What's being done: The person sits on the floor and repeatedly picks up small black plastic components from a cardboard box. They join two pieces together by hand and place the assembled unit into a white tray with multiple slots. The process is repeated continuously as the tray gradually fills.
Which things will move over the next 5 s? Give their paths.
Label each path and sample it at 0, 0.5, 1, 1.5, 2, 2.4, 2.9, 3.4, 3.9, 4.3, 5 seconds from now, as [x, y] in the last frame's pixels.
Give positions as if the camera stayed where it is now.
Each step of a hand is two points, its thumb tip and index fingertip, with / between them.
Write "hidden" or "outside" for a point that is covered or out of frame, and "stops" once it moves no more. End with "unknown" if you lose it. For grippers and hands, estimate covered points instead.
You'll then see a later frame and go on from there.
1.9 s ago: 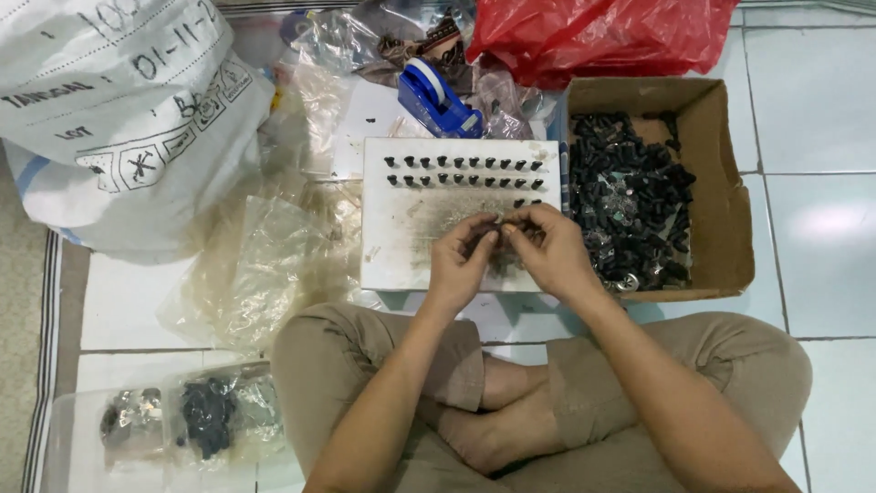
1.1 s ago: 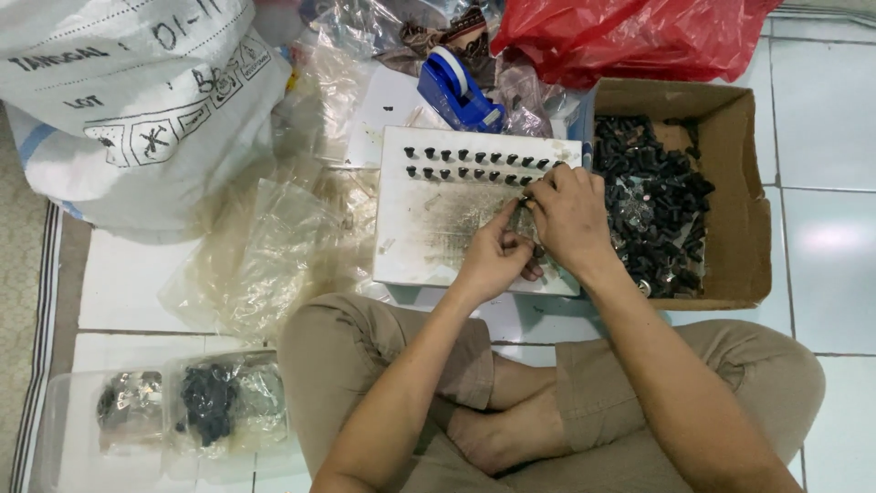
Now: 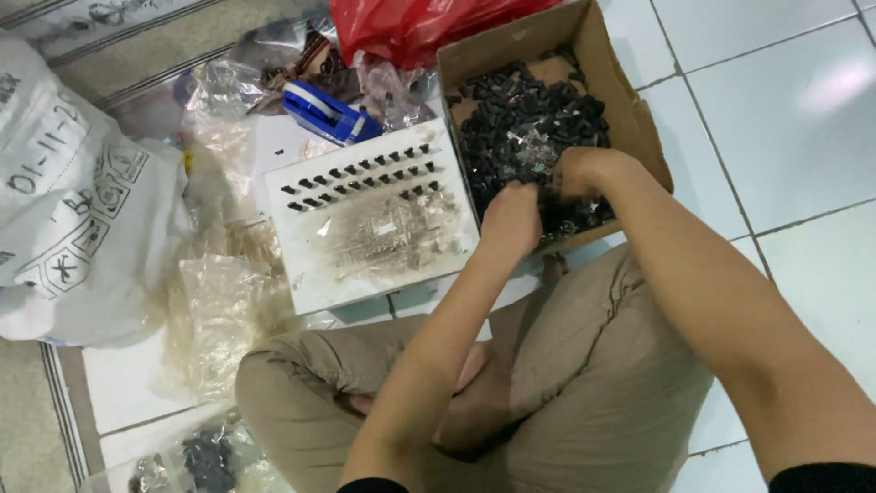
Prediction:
small black plastic component: hidden hidden hidden hidden [468, 190] [379, 216] [390, 203] [390, 206] [392, 204] [388, 202] [394, 195]
left hand: [527, 207]/[530, 200] [539, 194]/[532, 199] [529, 170]/[532, 174] [527, 168]/[523, 168] [466, 195]/[469, 188] [371, 224]/[377, 215] [378, 210]/[382, 202] [379, 210]/[384, 203] [381, 209]/[384, 200] [381, 208]/[379, 196] [396, 231]/[383, 199]
right hand: [566, 198]/[568, 194] [551, 177]/[558, 185] [545, 165]/[549, 172] [558, 167]/[570, 171] [514, 144]/[507, 137] [393, 209]/[384, 197] [394, 198]/[388, 187] [392, 205]/[383, 200] [395, 205]/[380, 200] [384, 204]/[381, 195] [400, 195]/[400, 189]

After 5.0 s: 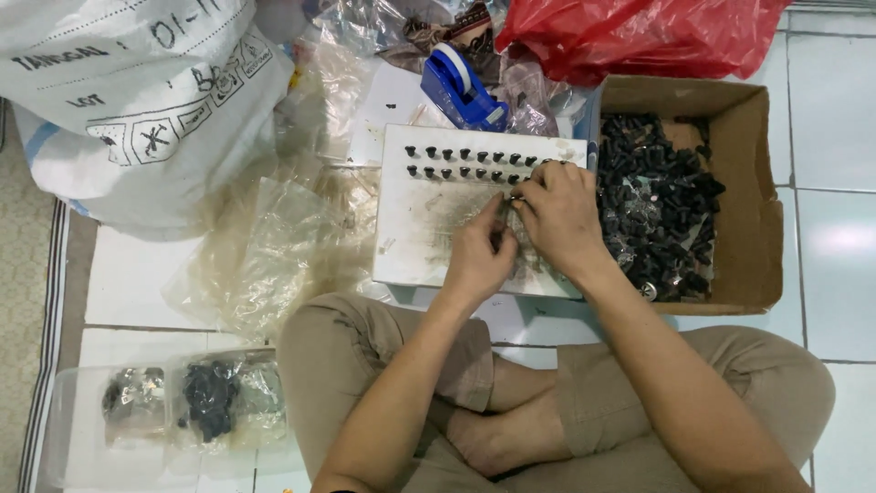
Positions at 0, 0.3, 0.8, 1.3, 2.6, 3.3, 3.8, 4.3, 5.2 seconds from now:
small black plastic component: [508, 197] [509, 198] [511, 197] [526, 200] stops
small black plastic component: hidden hidden hidden hidden hidden [685, 187] [644, 203] [504, 219] [522, 214]
left hand: [512, 235]/[504, 198] [516, 238]/[507, 200] [515, 237]/[506, 200] [547, 252]/[546, 213] [652, 228]/[648, 222] [681, 191]/[686, 184] [648, 217]/[655, 202] [503, 223]/[504, 210] [515, 221]/[516, 209]
right hand: [516, 200]/[520, 195] [514, 201]/[518, 195] [517, 206]/[519, 195] [600, 181]/[608, 161] [654, 223]/[661, 231] [691, 186]/[682, 191] [650, 204]/[642, 201] [532, 223]/[531, 216] [534, 217]/[532, 207]

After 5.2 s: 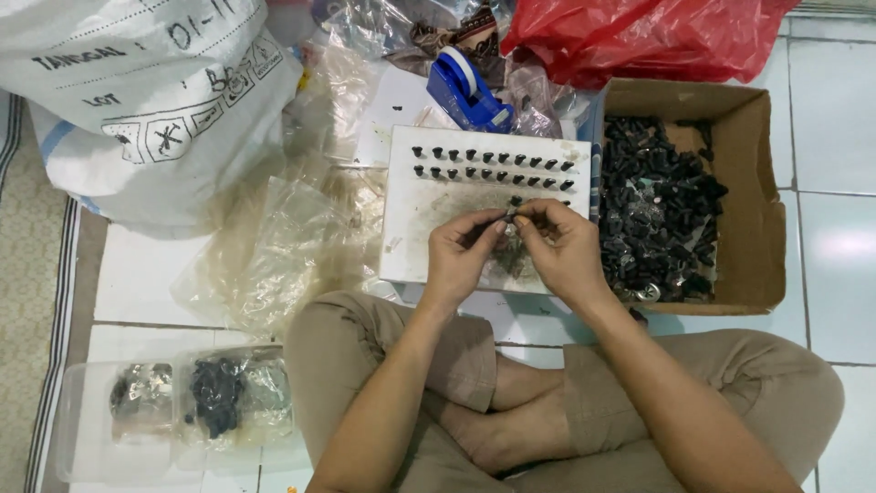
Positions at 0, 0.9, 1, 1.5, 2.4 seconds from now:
small black plastic component: [508, 216] [508, 216] [507, 217] [510, 222] [490, 193]
left hand: [501, 224]/[502, 212] [499, 220]/[500, 207] [500, 221]/[502, 207] [503, 225]/[506, 210] [497, 235]/[483, 195]
right hand: [520, 220]/[518, 210] [517, 221]/[516, 213] [518, 220]/[514, 214] [522, 221]/[512, 217] [507, 197]/[504, 190]

